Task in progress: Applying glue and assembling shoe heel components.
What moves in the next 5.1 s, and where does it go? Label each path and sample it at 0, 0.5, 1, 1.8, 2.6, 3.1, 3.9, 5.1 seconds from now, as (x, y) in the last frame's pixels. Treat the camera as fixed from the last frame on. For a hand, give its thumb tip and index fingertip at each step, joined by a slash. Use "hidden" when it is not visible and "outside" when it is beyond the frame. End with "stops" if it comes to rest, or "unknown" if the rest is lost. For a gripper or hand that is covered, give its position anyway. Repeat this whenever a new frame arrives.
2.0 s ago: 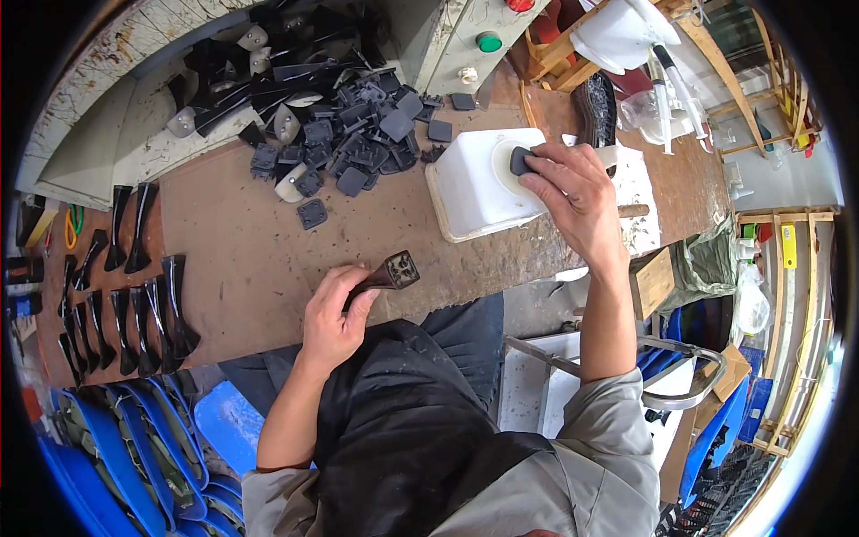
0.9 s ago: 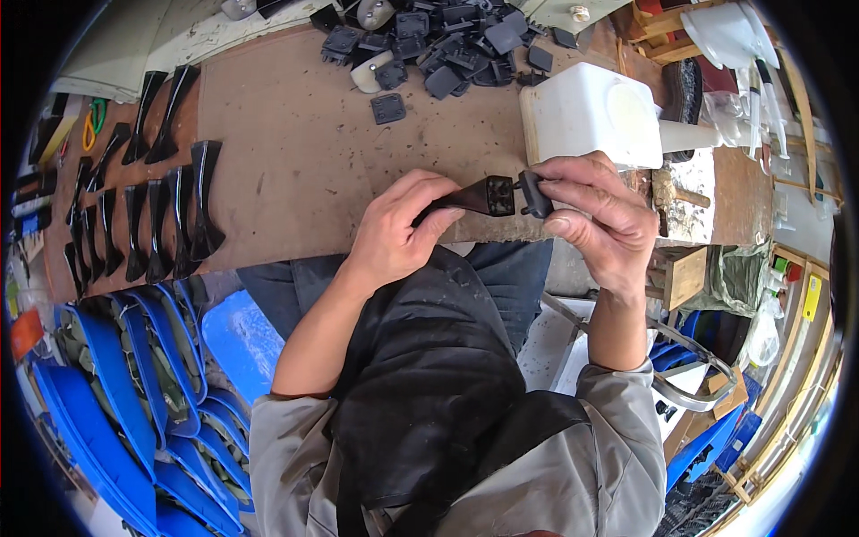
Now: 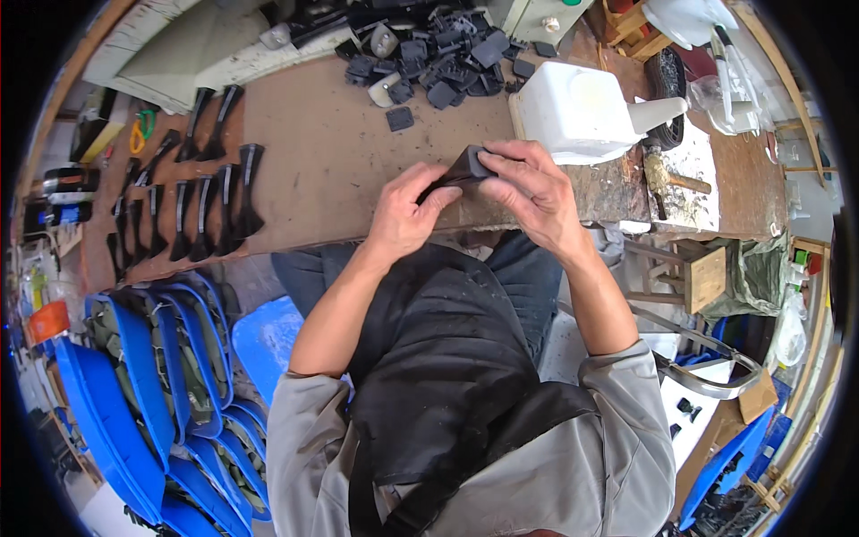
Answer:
glossy black shoe heel: (447, 179) (462, 355) (275, 154) (273, 170) stops
dark square heel cap: (478, 161) (500, 297) (280, 129) stops
glossy black shoe heel: (385, 90) (385, 90) (385, 90) (377, 76) (366, 113) (379, 109) (405, 210) (463, 175)
dark square heel cap: (399, 119) (399, 119) (399, 119) (442, 155) (456, 177) (500, 186) (561, 188) (599, 86)
left hand: (455, 197)/(450, 182) (459, 341)/(469, 333) (286, 165)/(273, 171) (384, 90)/(383, 73) (389, 170)/(387, 141) (391, 110)/(376, 112) (427, 200)/(441, 182) (456, 193)/(449, 175)
right hand: (484, 199)/(484, 160) (478, 354)/(494, 263) (403, 132)/(427, 109) (452, 173)/(455, 155) (463, 190)/(468, 177) (506, 203)/(509, 174) (562, 212)/(571, 182) (605, 112)/(609, 96)

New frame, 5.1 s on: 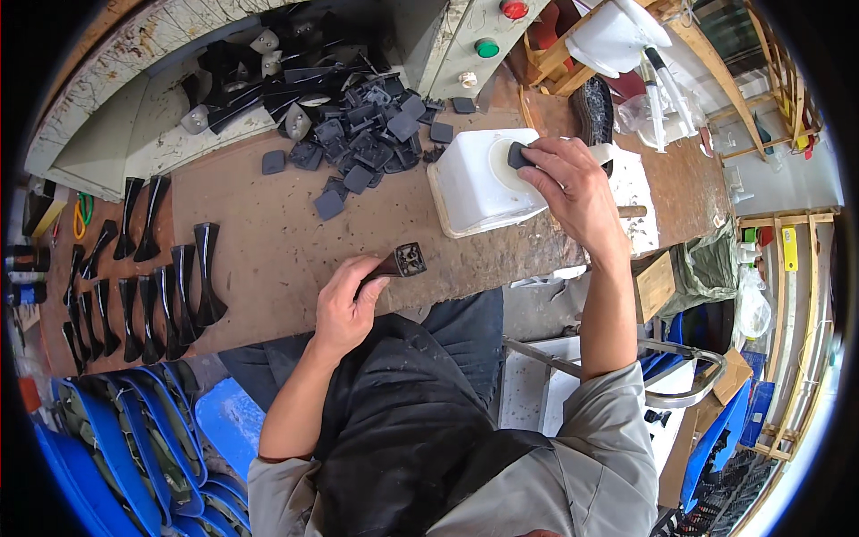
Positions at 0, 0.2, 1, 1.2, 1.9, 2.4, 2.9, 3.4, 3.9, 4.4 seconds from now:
glossy black shoe heel: (387, 267) (388, 267) (389, 268) (385, 272) (387, 264) (334, 414) (318, 425) (168, 266) hidden hidden
dark square heel cap: (518, 156) (519, 163) (431, 261) (421, 260) (414, 235) (349, 339) (342, 344) (189, 194) hidden hidden
left hand: (384, 280)/(375, 262) (384, 281)/(376, 263) (389, 280)/(382, 262) (388, 282)/(379, 265) (389, 278)/(384, 262) (341, 417)/(345, 406) (336, 424)/(313, 420) (200, 266)/(181, 250) (227, 157)/(214, 152) (220, 120)/(225, 107)
right hand: (528, 176)/(531, 156) (530, 183)/(532, 161) (441, 288)/(433, 254) (433, 285)/(422, 253) (414, 290)/(412, 241) (388, 433)/(346, 340) (416, 352)/(381, 290) (373, 277)/(377, 257) stops

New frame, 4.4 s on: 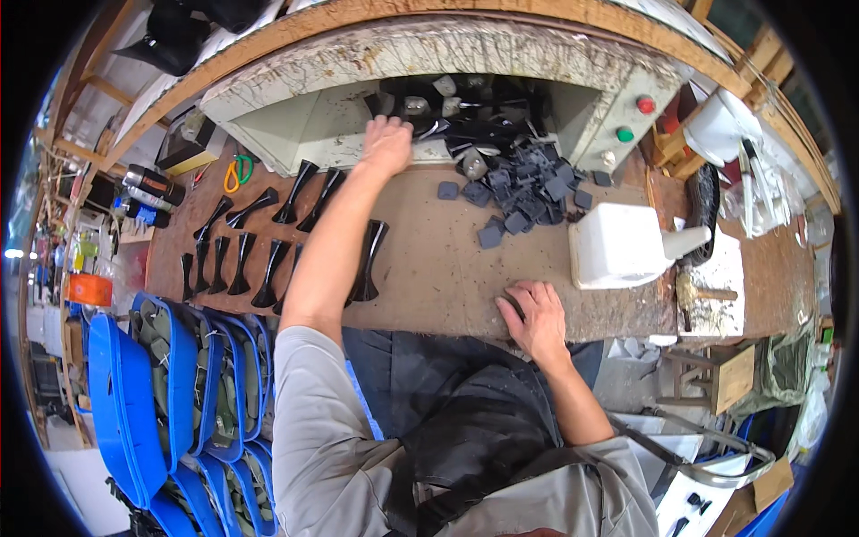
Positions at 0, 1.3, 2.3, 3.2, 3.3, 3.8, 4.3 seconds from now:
glossy black shoe heel: hidden (451, 325) (507, 297) (511, 305) stops
dark square heel cap: (489, 238) (519, 291) (653, 239) (639, 236) (642, 234) (540, 296) (532, 297)
left hand: (401, 142)/(405, 132) (451, 320)/(459, 294) (507, 306)/(503, 291) (509, 315)/(505, 300) (508, 315)/(504, 301) (515, 317)/(513, 298) (515, 317)/(514, 298)
right hand: (505, 303)/(513, 290) (518, 296)/(529, 282) (656, 256)/(662, 236) (651, 252)/(656, 234) (651, 258)/(656, 237) (555, 323)/(555, 292) (544, 324)/(539, 298)

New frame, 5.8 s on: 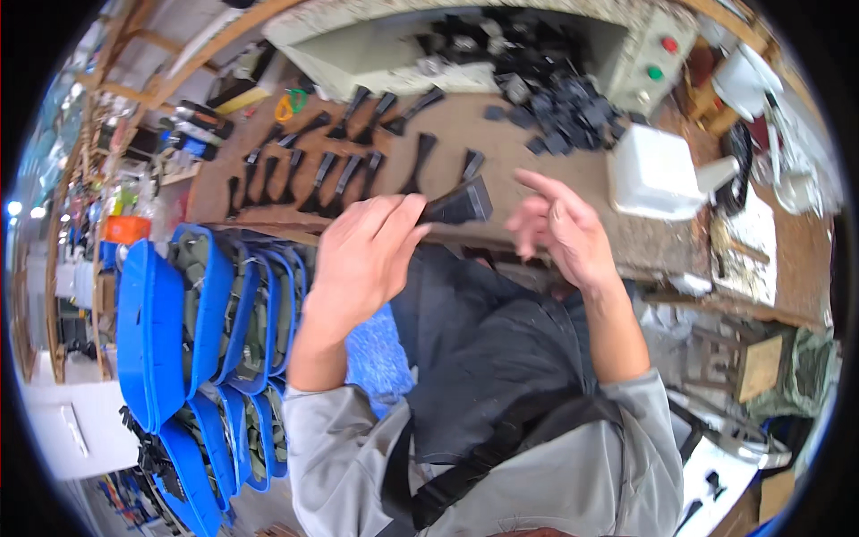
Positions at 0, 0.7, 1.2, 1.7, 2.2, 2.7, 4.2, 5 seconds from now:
glossy black shoe heel: (427, 211) (418, 306) (413, 337) (351, 339) hidden hidden hidden hidden
glossy black shoe heel: (369, 177) (369, 177) (369, 177) (369, 177) (369, 177) (369, 177) (367, 179) (337, 270)
glossy black shoe heel: (342, 185) (342, 185) (342, 185) (342, 185) (341, 179) (327, 269) hidden hidden
left hand: (418, 228)/(418, 195) (419, 324)/(406, 302) (420, 343)/(419, 343) (430, 313)/(433, 314) (346, 188)/(338, 176) (327, 281)/(316, 248) (378, 188)/(366, 181) (357, 286)/(345, 259)
right hand: (552, 205)/(516, 184) (445, 262)/(414, 277) (510, 216)/(507, 208) (506, 208)/(499, 219) (493, 202)/(482, 210) (364, 232)/(331, 240) (484, 213)/(482, 203) (375, 229)/(349, 249)

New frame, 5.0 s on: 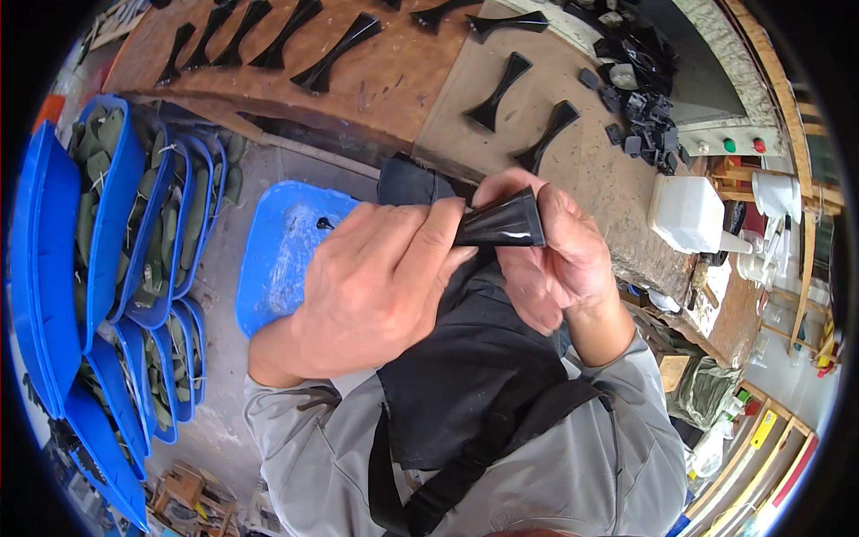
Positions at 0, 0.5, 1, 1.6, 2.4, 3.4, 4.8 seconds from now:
glossy black shoe heel: (456, 228) (344, 243) hidden hidden hidden hidden hidden
glossy black shoe heel: (337, 54) (337, 54) (334, 39) (392, 187) hidden hidden hidden
glossy black shoe heel: (286, 35) (286, 35) (286, 35) (286, 35) (289, 27) (364, 198) hidden
glossy black shoe heel: (242, 34) (242, 34) (242, 34) (242, 34) (242, 34) (242, 34) (409, 191)
left hand: (449, 251)/(453, 204) (349, 249)/(347, 247) (340, 48)/(325, 35) (406, 200)/(409, 157) (303, 27)/(285, 19) (366, 210)/(360, 196) (425, 216)/(409, 160)
right hand: (560, 190)/(479, 194) (586, 177)/(577, 170) (568, 177)/(558, 171) (513, 160)/(439, 154) (444, 172)/(434, 161) (419, 162)/(418, 141) (532, 147)/(443, 144)

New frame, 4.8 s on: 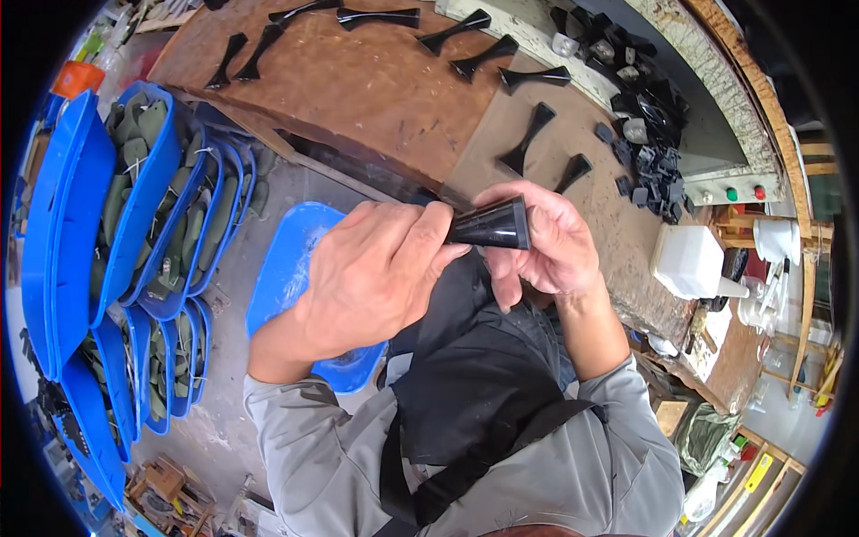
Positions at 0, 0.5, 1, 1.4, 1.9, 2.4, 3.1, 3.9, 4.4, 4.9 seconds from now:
glossy black shoe heel: (443, 231) (447, 267) (373, 285) hidden hidden hidden hidden hidden hidden hidden
glossy black shoe heel: (259, 52) (259, 52) (258, 51) (258, 49) (414, 200) (425, 239) hidden hidden hidden hidden
glossy black shoe heel: (227, 62) (227, 62) (227, 62) (227, 62) (227, 62) (227, 62) (227, 62) (431, 227) (370, 256) hidden
left hand: (453, 252)/(447, 206) (437, 272)/(437, 233) (377, 278)/(373, 275) (264, 60)/(255, 54) (419, 206)/(408, 169) (428, 253)/(417, 234) (258, 126)/(248, 118) (442, 238)/(429, 202) (376, 263)/(373, 258) (345, 203)/(343, 196)
right hand: (544, 203)/(474, 195) (537, 222)/(471, 222) (477, 177)/(481, 170) (472, 187)/(479, 181) (503, 172)/(457, 162) (483, 218)/(468, 192) (485, 195)/(488, 185) (532, 192)/(460, 185) (480, 183)/(480, 166) (471, 194)/(478, 182)

